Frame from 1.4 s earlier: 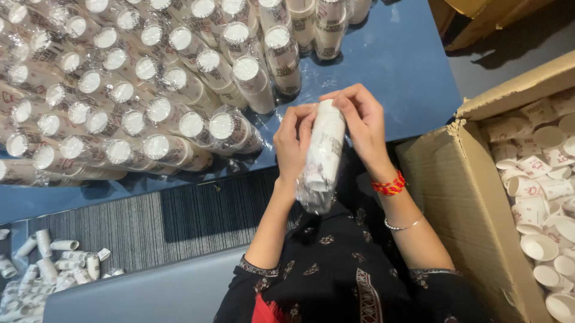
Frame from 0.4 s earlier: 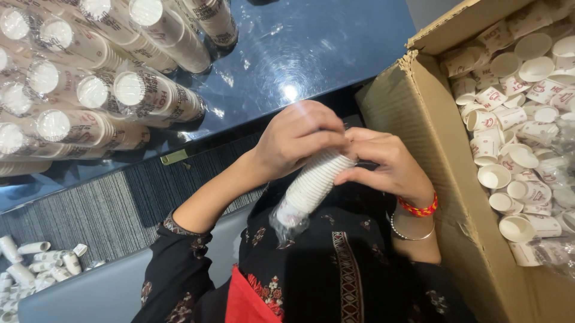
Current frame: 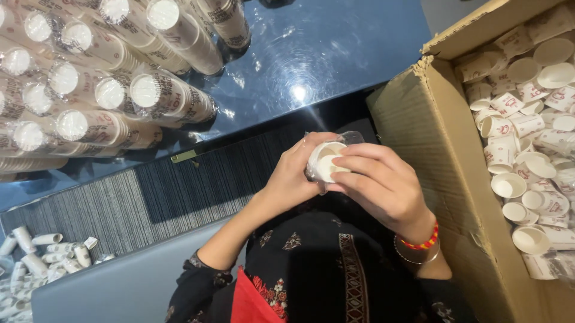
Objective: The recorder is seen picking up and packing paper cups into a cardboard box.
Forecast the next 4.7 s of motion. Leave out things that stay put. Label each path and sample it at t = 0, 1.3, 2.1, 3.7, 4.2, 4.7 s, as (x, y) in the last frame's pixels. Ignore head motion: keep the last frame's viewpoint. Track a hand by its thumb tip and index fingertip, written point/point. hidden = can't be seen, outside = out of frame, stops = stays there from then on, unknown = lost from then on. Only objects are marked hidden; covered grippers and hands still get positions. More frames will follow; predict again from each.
plastic-wrapped stack of paper cups: (327, 164) (313, 153) (277, 128) outside stops
left hand: (337, 182)/(336, 138) (339, 170)/(316, 150) (313, 138)/(309, 120) (278, 124)/(272, 109) (284, 124)/(280, 104) (286, 127)/(280, 114)
right hand: (331, 186)/(336, 170) (322, 171)/(328, 157) (311, 155)/(312, 128) (350, 217)/(347, 175) (507, 136)/(507, 115) (537, 74)/(547, 62)

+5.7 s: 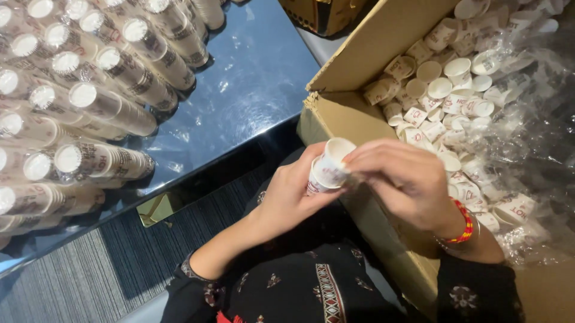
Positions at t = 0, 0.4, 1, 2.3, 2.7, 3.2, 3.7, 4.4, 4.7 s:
stack of nested white paper cups: (323, 179) (309, 207) (305, 219) (292, 198) (304, 202) (311, 210) (310, 204) (311, 215) (311, 211)
left hand: (344, 189)/(335, 142) (335, 217)/(324, 167) (326, 233)/(314, 199) (314, 209)/(297, 174) (318, 209)/(300, 167) (331, 221)/(319, 193) (328, 214)/(307, 168) (331, 226)/(320, 188) (329, 222)/(315, 181)
right hand: (365, 181)/(350, 172) (333, 211)/(326, 199) (380, 113)/(389, 106) (397, 127)/(402, 111) (383, 152)/(371, 140) (380, 120)/(369, 109) (386, 135)/(384, 126) (380, 115)/(387, 111) (395, 113)/(395, 111)

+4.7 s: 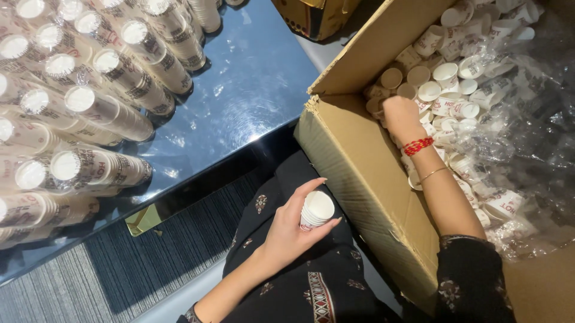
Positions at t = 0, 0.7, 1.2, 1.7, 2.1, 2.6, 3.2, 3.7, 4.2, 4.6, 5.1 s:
stack of nested white paper cups: (316, 210) (307, 213) (312, 216) (316, 200) (315, 198) (306, 199) (314, 207) (316, 202) (314, 203) (313, 204) (322, 206)
white paper cup with red print: hidden hidden (392, 80) (340, 159) (320, 187) (324, 174) hidden hidden hidden hidden hidden
left hand: (335, 221)/(320, 180) (330, 223)/(311, 189) (332, 225)/(318, 195) (337, 216)/(309, 162) (333, 214)/(313, 166) (323, 208)/(304, 160) (330, 214)/(321, 186) (334, 213)/(309, 160) (330, 215)/(320, 179) (328, 214)/(318, 178) (339, 222)/(314, 164)
right hand: (390, 113)/(391, 111) (361, 123)/(357, 122) (406, 82)/(409, 74) (374, 154)/(375, 140) (340, 203)/(332, 190) (343, 184)/(340, 175) (391, 115)/(396, 108) (380, 165)/(379, 152) (380, 119)/(377, 110) (408, 128)/(407, 125) (361, 173)/(356, 162)

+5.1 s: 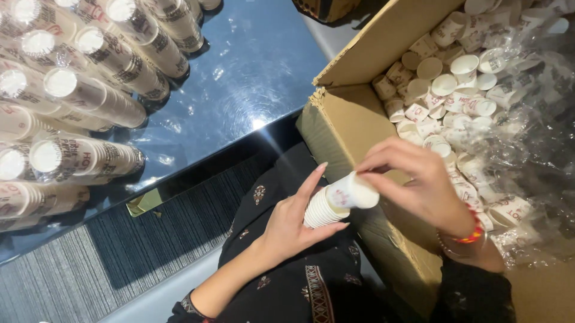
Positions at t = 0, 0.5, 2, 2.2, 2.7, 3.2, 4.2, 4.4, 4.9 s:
stack of nested white paper cups: (323, 209) (320, 209) (317, 208) (316, 208) (318, 209) (304, 204) (307, 190) (308, 191) (319, 196)
white paper cup with red print: hidden hidden (425, 81) (424, 81) (336, 188) hidden hidden hidden hidden
left hand: (341, 226)/(317, 164) (334, 223)/(321, 178) (331, 222)/(320, 178) (331, 222)/(319, 178) (334, 228)/(312, 171) (319, 216)/(304, 177) (323, 203)/(304, 158) (325, 206)/(311, 159) (334, 214)/(320, 158)
right hand: (368, 177)/(363, 166) (421, 105)/(419, 86) (445, 74)/(445, 79) (433, 79)/(435, 80) (351, 205)/(354, 192) (401, 117)/(409, 108) (406, 98)/(410, 83) (404, 113)/(410, 107) (354, 173)/(339, 165)

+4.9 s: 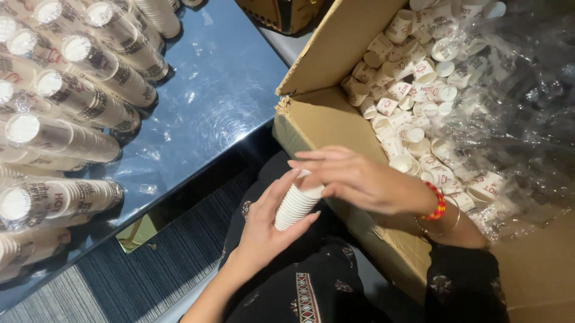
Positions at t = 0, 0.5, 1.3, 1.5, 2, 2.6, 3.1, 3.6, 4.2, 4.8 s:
stack of nested white paper cups: (297, 203) (272, 196) (269, 225) (262, 218) (258, 206) (130, 142) (130, 145) (154, 139) (150, 148) (173, 140)
left hand: (314, 218)/(293, 166) (290, 211)/(267, 163) (250, 205)/(269, 175) (237, 183)/(277, 167) (260, 238)/(259, 185) (145, 145)/(117, 141) (141, 146)/(115, 137) (164, 144)/(139, 129) (163, 158)/(120, 121) (183, 147)/(156, 127)
right hand: (326, 176)/(312, 170) (382, 91)/(384, 74) (306, 198)/(288, 187) (297, 201)/(276, 184) (292, 214)/(274, 190) (366, 94)/(381, 64) (377, 115)/(388, 111) (216, 153)/(194, 110) (220, 116)/(208, 74) (361, 102)/(360, 97)

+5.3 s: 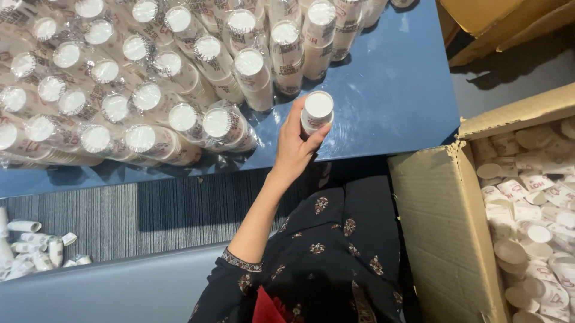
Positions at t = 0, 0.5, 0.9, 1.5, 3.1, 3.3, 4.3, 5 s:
stack of nested white paper cups: (316, 115) (319, 115) (322, 114) (332, 113) (318, 108) stops
clear plastic sleeve: hidden hidden hidden hidden (148, 254) (325, 260) (333, 162) (312, 115)
left hand: (331, 127)/(316, 99) (333, 127)/(321, 101) (343, 132)/(326, 104) (350, 136)/(322, 88) (275, 195)/(296, 184) (307, 178)/(312, 185) (307, 89)/(312, 72) (300, 110)/(304, 99)
right hand: (534, 170)/(535, 145) (345, 125)/(312, 90) (568, 167)/outside outside/(571, 217) (423, 91)/(388, 89) (328, 150)/(307, 147) (348, 87)/(348, 89) (336, 105)/(337, 98)

